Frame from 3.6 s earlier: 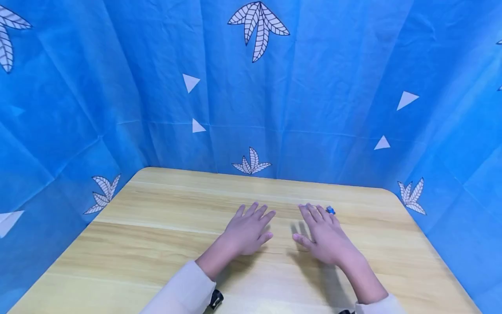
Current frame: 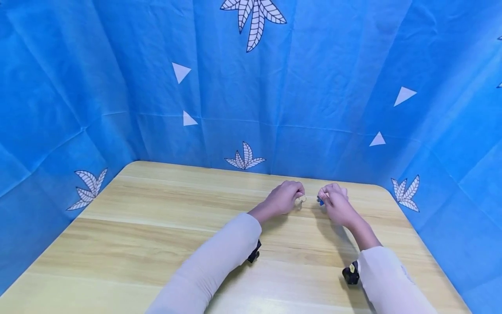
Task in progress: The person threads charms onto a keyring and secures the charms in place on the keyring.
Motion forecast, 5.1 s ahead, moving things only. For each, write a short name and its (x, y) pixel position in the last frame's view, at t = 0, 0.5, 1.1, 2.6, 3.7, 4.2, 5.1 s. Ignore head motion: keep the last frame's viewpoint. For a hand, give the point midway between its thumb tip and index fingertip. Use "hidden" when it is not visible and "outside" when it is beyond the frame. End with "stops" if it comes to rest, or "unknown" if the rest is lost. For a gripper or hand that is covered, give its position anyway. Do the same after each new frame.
metal key on a ring: (300, 201) (289, 198) (278, 198) stops
blue charm with ring: (321, 201) (306, 197) (288, 192) (280, 193) stops
left hand: (300, 196) (291, 192) (278, 191) (274, 186) stops
right hand: (317, 197) (304, 193) (287, 188) (278, 185) stops

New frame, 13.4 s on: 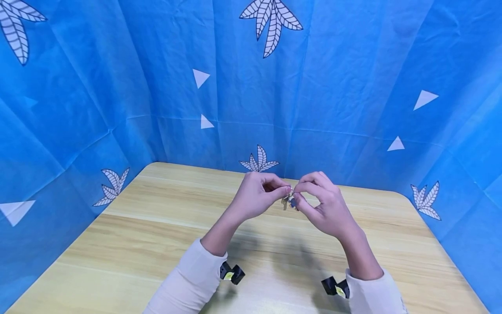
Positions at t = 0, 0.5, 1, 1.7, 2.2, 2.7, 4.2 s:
metal key on a ring: (285, 201) (286, 202) (286, 200) (285, 199) (285, 198) (284, 197) (275, 244)
blue charm with ring: (293, 203) (293, 203) (293, 203) (291, 202) (289, 203) (288, 207) (285, 252)
left hand: (287, 190) (287, 190) (286, 191) (285, 188) (284, 187) (283, 187) (267, 240)
right hand: (293, 196) (293, 196) (293, 197) (291, 196) (288, 197) (285, 201) (285, 247)

